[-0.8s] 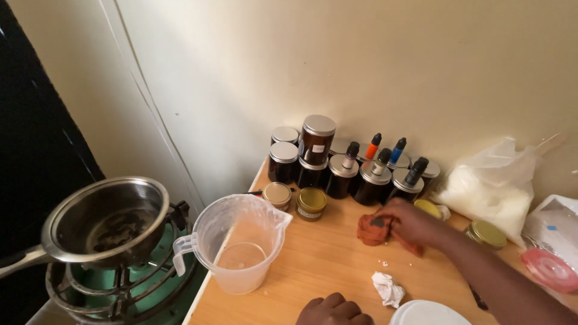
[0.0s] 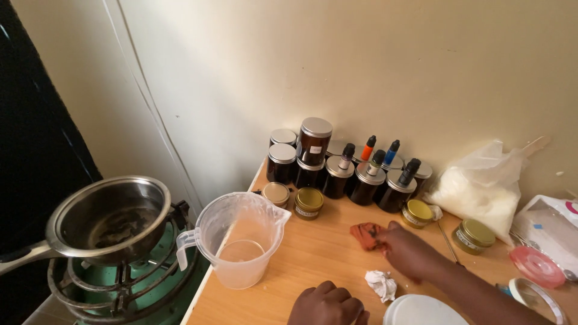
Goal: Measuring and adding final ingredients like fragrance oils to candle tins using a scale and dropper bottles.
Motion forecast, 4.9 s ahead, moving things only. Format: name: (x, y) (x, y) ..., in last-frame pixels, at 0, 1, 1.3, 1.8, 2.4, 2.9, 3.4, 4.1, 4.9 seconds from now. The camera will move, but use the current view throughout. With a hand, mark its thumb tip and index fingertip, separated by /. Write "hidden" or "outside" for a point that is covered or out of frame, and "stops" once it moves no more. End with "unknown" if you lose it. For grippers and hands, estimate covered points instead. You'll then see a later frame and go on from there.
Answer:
orange cloth rag: (368, 237) (353, 270) stops
small gold candle tin: (416, 214) (414, 212) (414, 212) (410, 221) (373, 214) (360, 210) (348, 212) (341, 212) (341, 212)
left hand: (364, 308)/(353, 310) (369, 320)/(360, 317) (366, 319)/(359, 315) (346, 296)/(341, 263) (339, 287)/(320, 256) (336, 286)/(320, 257) stops
right hand: (383, 248)/(371, 240) (403, 213)/(417, 198) (405, 216)/(418, 201) (401, 226)/(414, 208) (368, 229)/(369, 203) (354, 225)/(354, 199) (347, 228)/(338, 203) (347, 225)/(329, 201) (346, 225)/(325, 198)

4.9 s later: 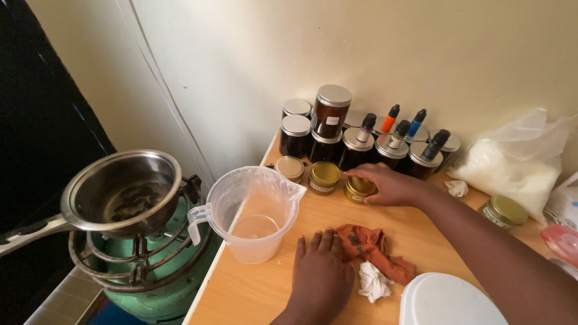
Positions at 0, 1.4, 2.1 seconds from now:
small gold candle tin: (503, 214) (500, 213) (489, 199)
right hand: (364, 201)/(342, 173) (490, 214)/(489, 201) (480, 203)/(477, 190)

